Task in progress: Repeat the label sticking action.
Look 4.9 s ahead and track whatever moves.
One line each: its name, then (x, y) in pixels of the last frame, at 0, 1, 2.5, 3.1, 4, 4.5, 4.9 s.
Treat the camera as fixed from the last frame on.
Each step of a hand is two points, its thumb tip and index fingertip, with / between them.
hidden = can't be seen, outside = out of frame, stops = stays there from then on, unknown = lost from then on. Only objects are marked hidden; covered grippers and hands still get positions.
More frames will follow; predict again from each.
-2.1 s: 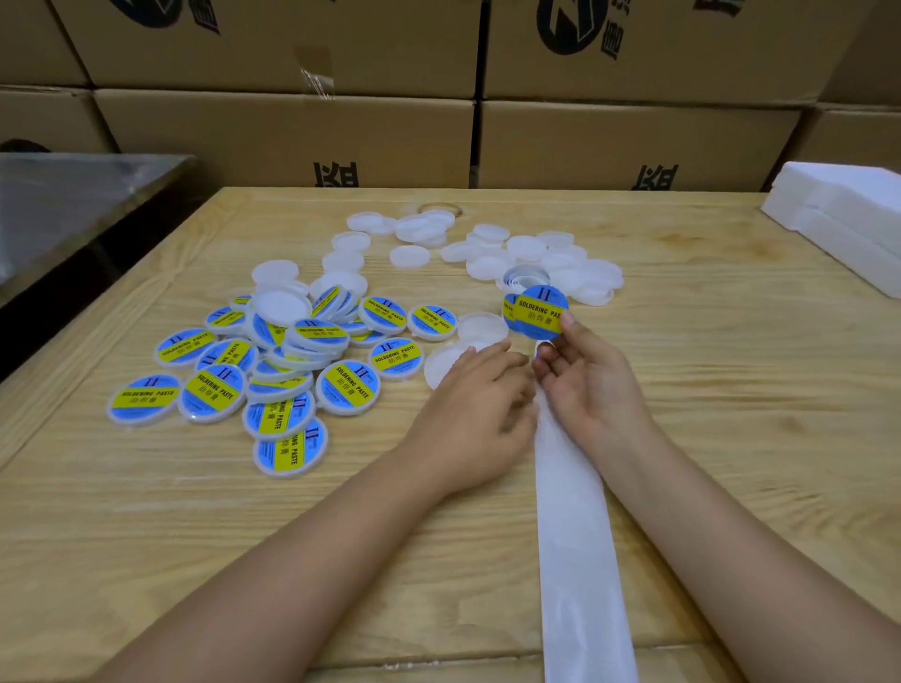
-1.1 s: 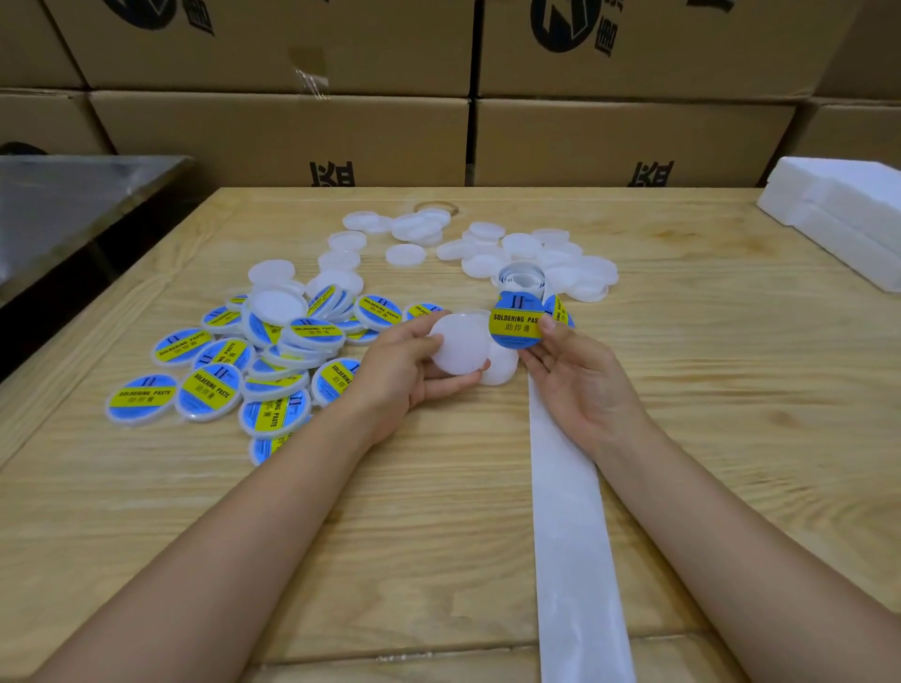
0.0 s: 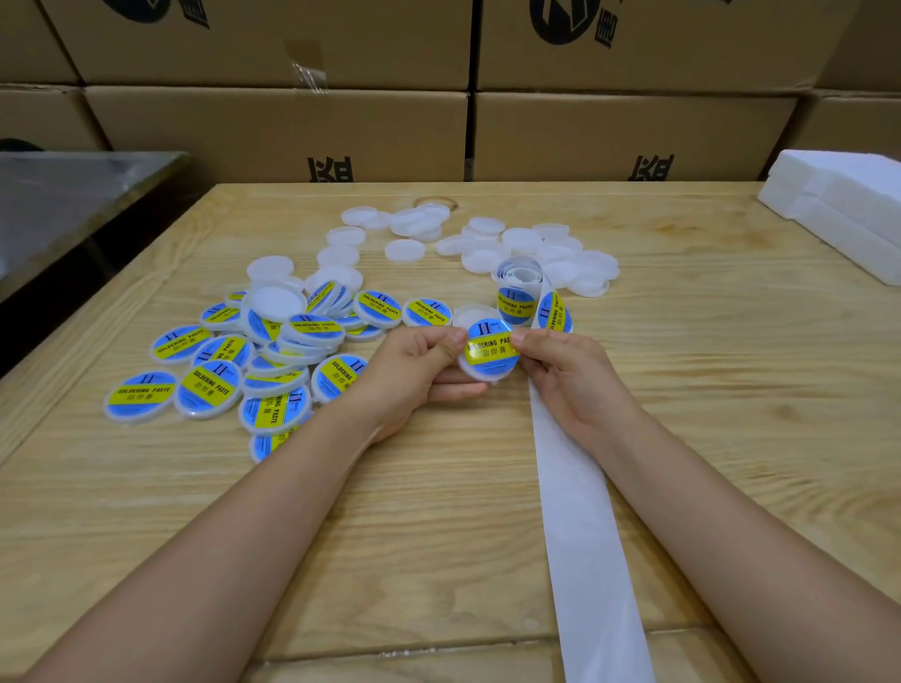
white plastic disc: (489, 351) (483, 352) (461, 344) (371, 317) (347, 355) stops
round blue and yellow label: (489, 348) (483, 351) (461, 343) (371, 316) (347, 353) stops
round blue and yellow label: hidden hidden hidden (566, 331) (560, 370) (550, 381) (538, 381)
left hand: (464, 330)/(494, 341) (468, 335)/(490, 348) (461, 327)/(479, 318) (348, 274)/(363, 271) (569, 443)/(569, 442) (555, 447)/(558, 446) (534, 422)/(539, 364)
right hand: (510, 338)/(501, 337) (500, 343)/(507, 344) (495, 338)/(497, 343) (585, 304)/(586, 271) (557, 306)/(526, 320) (538, 306)/(527, 277) (543, 353)/(537, 341)

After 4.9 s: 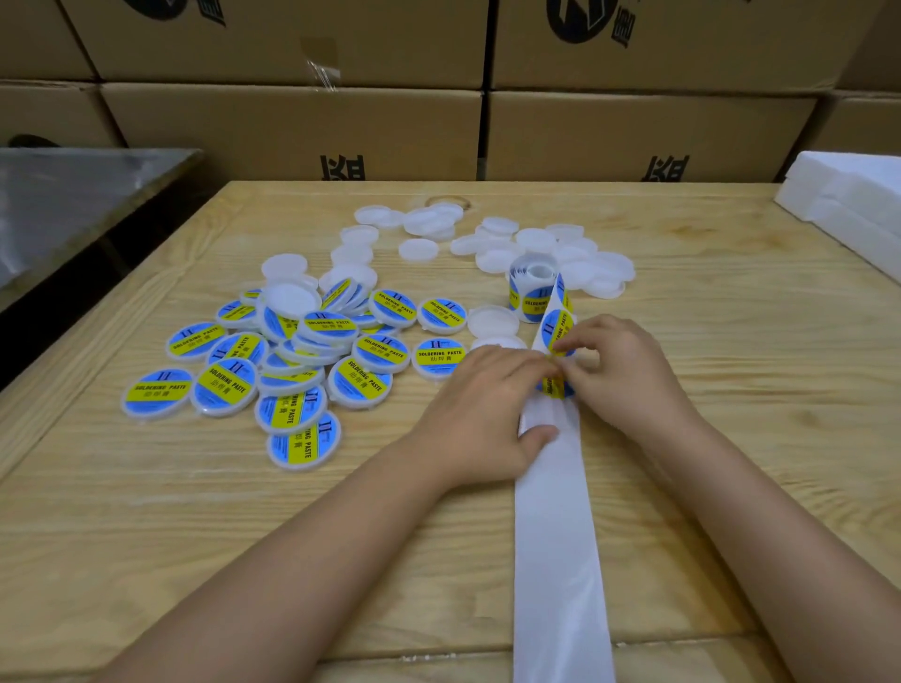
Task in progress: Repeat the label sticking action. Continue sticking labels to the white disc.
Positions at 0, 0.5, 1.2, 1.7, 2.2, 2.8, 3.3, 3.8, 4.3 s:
white plastic disc: (497, 345) (497, 345) (497, 345) (497, 345) (497, 345) (502, 354) (485, 328) (505, 343) (501, 345)
round blue and yellow label: (555, 383) (560, 392) (559, 397) (563, 402) (571, 311) (547, 303) (528, 319) (505, 342) (502, 345)
round blue and yellow label: (555, 331) (559, 347) (557, 359) (554, 367) (568, 367) hidden hidden hidden hidden
left hand: (551, 425)/(556, 366) (544, 391)/(545, 340) (541, 396)/(545, 362) (545, 403)/(548, 355) (557, 418)/(555, 348) (489, 347)/(488, 326) (460, 302)/(476, 315) (476, 314)/(490, 326) (482, 315)/(492, 326)
right hand: (559, 355)/(553, 343) (555, 385)/(557, 357) (554, 386)/(558, 375) (553, 384)/(567, 382) (596, 312)/(580, 319) (567, 306)/(557, 304) (557, 316)/(546, 311) (533, 332)/(514, 328) (526, 331)/(518, 338)

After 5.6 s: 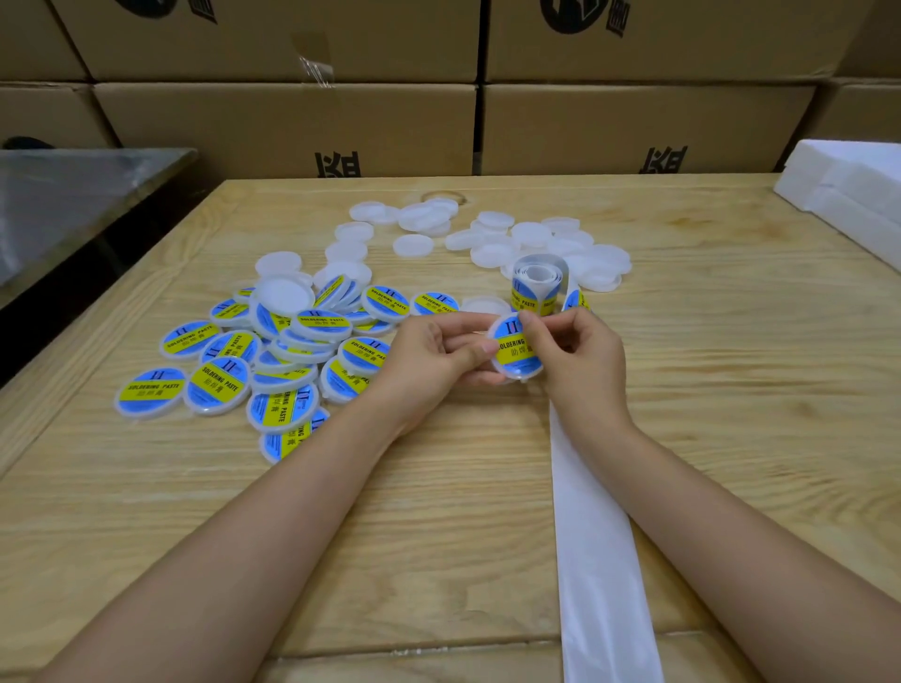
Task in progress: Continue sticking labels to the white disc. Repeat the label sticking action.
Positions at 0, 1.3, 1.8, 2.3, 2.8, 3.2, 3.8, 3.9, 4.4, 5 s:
white plastic disc: (515, 346) (454, 309) (392, 329) (429, 340) stops
round blue and yellow label: (515, 345) (453, 307) (392, 327) (429, 338) stops
round blue and yellow label: hidden hidden (576, 356) (570, 380) (565, 395) (557, 384) (551, 383) (552, 383) (549, 343) (548, 306)
left hand: (492, 342)/(505, 325) (428, 296)/(433, 273) (359, 309)/(372, 275) (553, 426)/(549, 426) (573, 444)/(558, 439) (544, 417)/(541, 393) (550, 415)/(547, 326) (550, 416)/(546, 323) (558, 421)/(531, 309) (509, 367)/(497, 331)
right hand: (523, 313)/(531, 332) (548, 301)/(555, 278) (606, 312)/(597, 295) (577, 306)/(556, 314) (546, 315)/(541, 283) (547, 367)/(549, 352) (548, 374)/(551, 352) (549, 367)/(548, 349) (561, 324)/(562, 329) (570, 311)/(570, 315)

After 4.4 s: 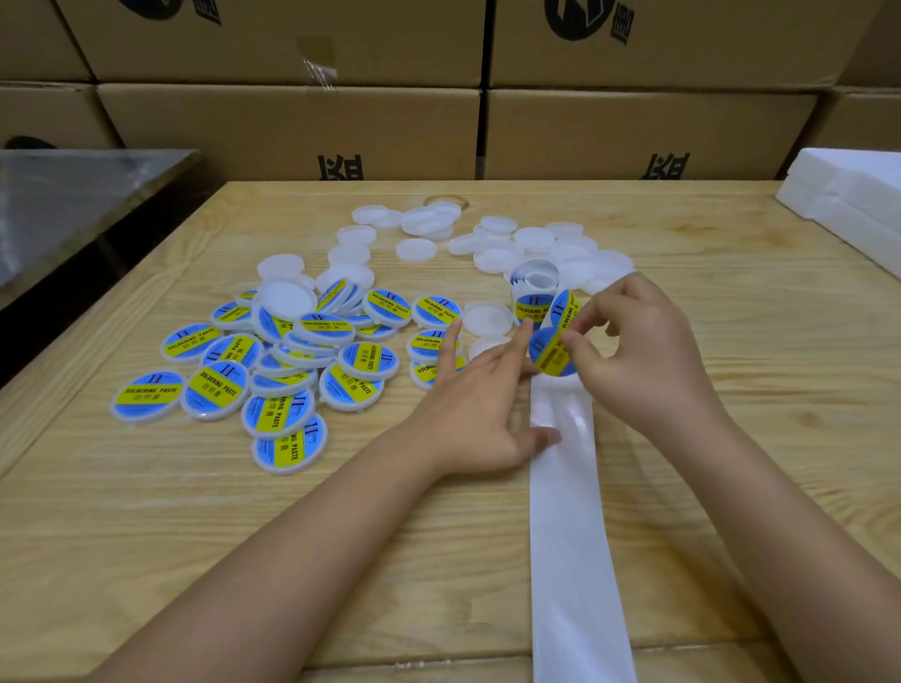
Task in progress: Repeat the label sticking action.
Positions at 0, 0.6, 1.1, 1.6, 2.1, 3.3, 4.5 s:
white plastic disc: (487, 348) (505, 358) (495, 329) (509, 345) (512, 336) (502, 334) (509, 342)
round blue and yellow label: (553, 351) (553, 313) (553, 282) (543, 293) (549, 289) (542, 277) (509, 341)
left hand: (561, 429)/(535, 315) (513, 373)/(500, 337) (478, 321)/(480, 333) (475, 317)/(488, 332) (493, 345)/(502, 326) (475, 328)/(485, 333) (483, 334)/(483, 339)
right hand: (565, 332)/(567, 337) (574, 318)/(575, 322) (548, 327)/(563, 292) (528, 340)/(553, 298) (532, 333)/(559, 295) (540, 320)/(556, 289) (524, 334)/(521, 341)

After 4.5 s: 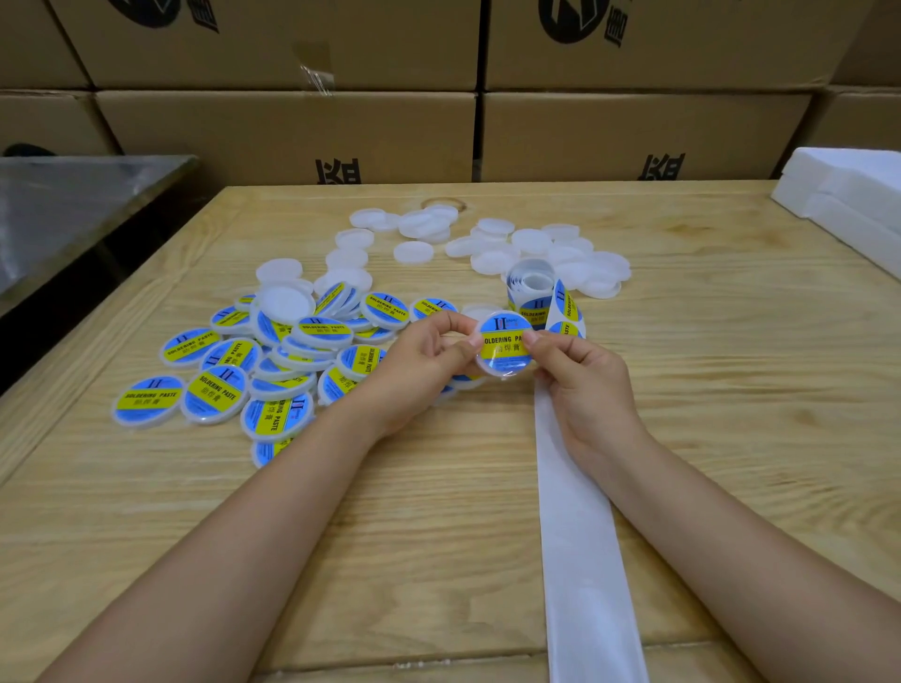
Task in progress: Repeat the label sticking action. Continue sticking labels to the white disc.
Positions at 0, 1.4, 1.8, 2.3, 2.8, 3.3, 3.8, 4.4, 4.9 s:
label roll with trailing backing strip: (531, 289) (531, 289) (531, 289) (531, 289) (540, 297) (538, 297) (554, 295) (547, 295) (538, 294)
white plastic disc: (505, 344) (532, 352) (507, 336) (500, 331) (364, 325) (417, 333) stops
round blue and yellow label: (505, 342) (533, 350) (507, 334) (500, 331) (364, 323) (417, 332) stops
left hand: (480, 336)/(480, 340) (508, 356)/(499, 353) (473, 331)/(482, 320) (468, 322)/(480, 314) (333, 321)/(338, 281) (562, 420)/(566, 401) (563, 449)/(564, 447) (560, 444)/(574, 405) (559, 419)/(563, 361)
right hand: (521, 335)/(518, 342) (502, 327)/(536, 336) (512, 333)/(524, 325) (533, 321)/(575, 285) (578, 321)/(571, 310) (576, 324)/(572, 315) (560, 320)/(542, 340) (589, 335)/(576, 290) (566, 397)/(560, 356)

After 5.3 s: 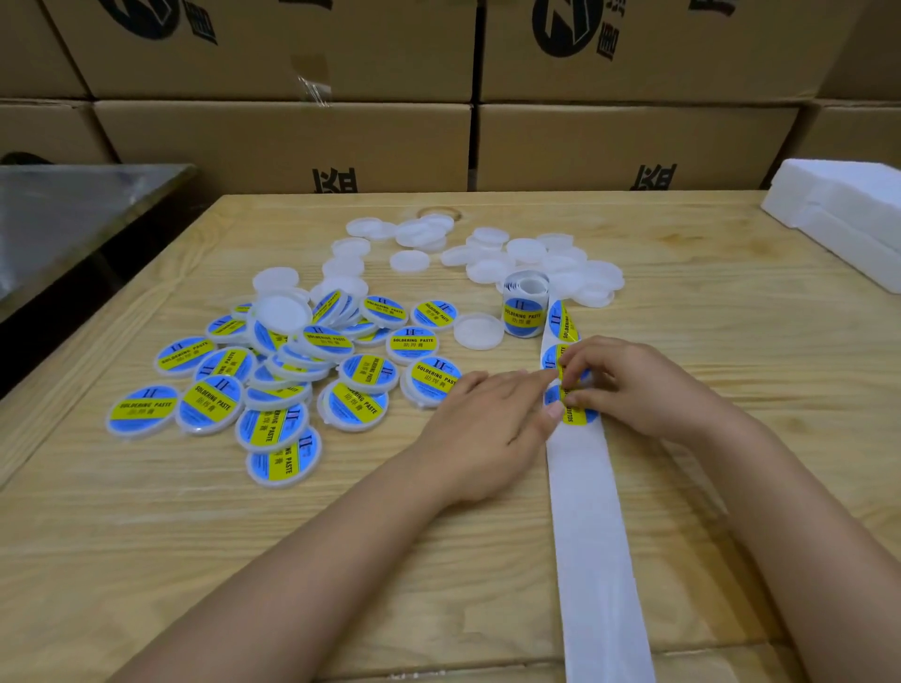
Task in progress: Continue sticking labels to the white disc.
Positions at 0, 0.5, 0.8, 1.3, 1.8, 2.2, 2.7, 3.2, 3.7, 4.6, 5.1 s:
white plastic disc: (479, 331) (479, 331) (479, 331) (479, 331) (479, 331) (479, 331) (485, 358) (496, 363) (485, 346) (502, 359) (501, 358)
round blue and yellow label: (570, 404) (567, 404) (566, 405) (565, 412) (582, 378) (500, 317) (512, 320) (507, 278) (528, 309) (500, 350) (494, 350)
left hand: (559, 402)/(560, 364) (553, 421)/(557, 355) (551, 424)/(556, 352) (545, 411)/(547, 361) (565, 431)/(561, 377) (537, 409)/(550, 396) (470, 364)/(466, 353) (465, 329)/(478, 328) (456, 323)/(473, 332) (476, 325)/(486, 341) (475, 327)/(482, 344)
right hand: (563, 396)/(563, 381) (555, 404)/(554, 383) (556, 401)/(555, 378) (562, 393)/(563, 389) (585, 368)/(593, 373) (525, 323)/(519, 320) (531, 331)/(532, 323) (514, 350)/(519, 293) (551, 318)/(546, 310) (517, 335)/(511, 348) (505, 344)/(513, 346)

